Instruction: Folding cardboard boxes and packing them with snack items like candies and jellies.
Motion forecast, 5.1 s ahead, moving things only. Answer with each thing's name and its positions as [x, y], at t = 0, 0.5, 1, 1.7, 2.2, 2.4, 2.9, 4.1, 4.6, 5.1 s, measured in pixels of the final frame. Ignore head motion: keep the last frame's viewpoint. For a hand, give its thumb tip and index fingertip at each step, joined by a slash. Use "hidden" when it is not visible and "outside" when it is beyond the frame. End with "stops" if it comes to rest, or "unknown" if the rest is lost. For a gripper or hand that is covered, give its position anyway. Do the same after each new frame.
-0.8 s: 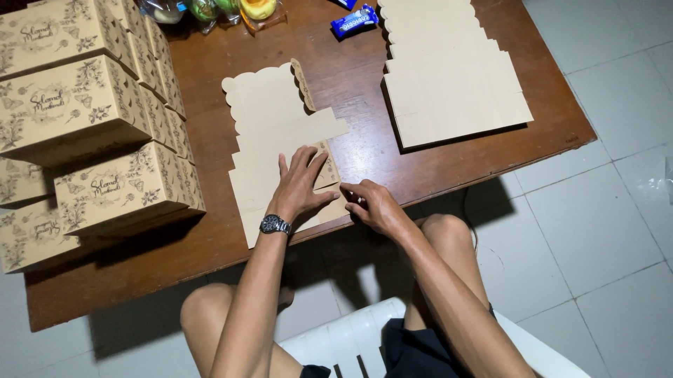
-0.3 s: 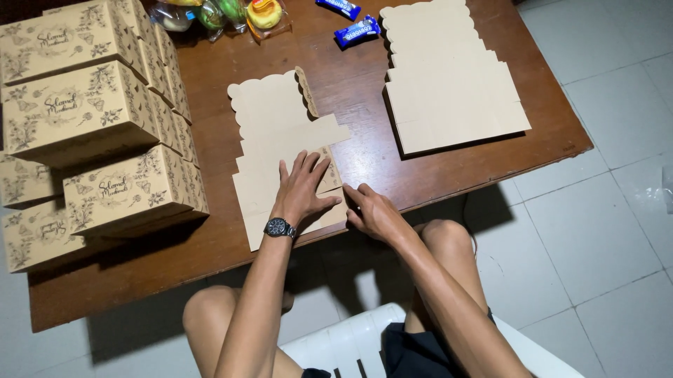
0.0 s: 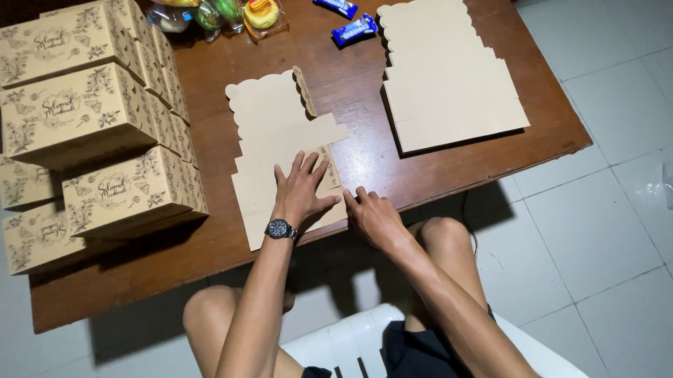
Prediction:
left hand: [341, 200]/[328, 162] [337, 200]/[327, 161] [335, 198]/[326, 157] [331, 198]/[326, 158] [330, 197]/[325, 157] [332, 194]/[326, 157] [337, 193]/[326, 157] [294, 148]/[293, 144] [313, 151]/[310, 134] [311, 153]/[310, 132]
right hand: [355, 214]/[348, 196] [366, 224]/[360, 217] [337, 193]/[334, 173] [332, 168]/[328, 150] [327, 172]/[328, 152] [333, 182]/[331, 161] [348, 181]/[342, 179] [315, 161]/[308, 141] [326, 149]/[316, 136] [317, 137]/[314, 123]

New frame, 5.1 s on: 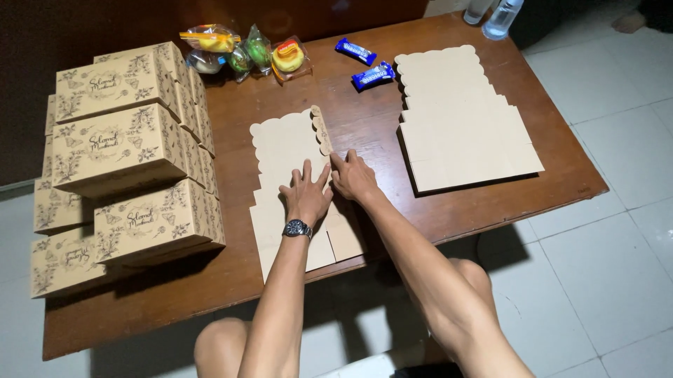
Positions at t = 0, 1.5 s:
left hand: [328, 189]/[328, 169] [270, 263]/[252, 254]
right hand: [335, 173]/[332, 160] [341, 234]/[341, 210]

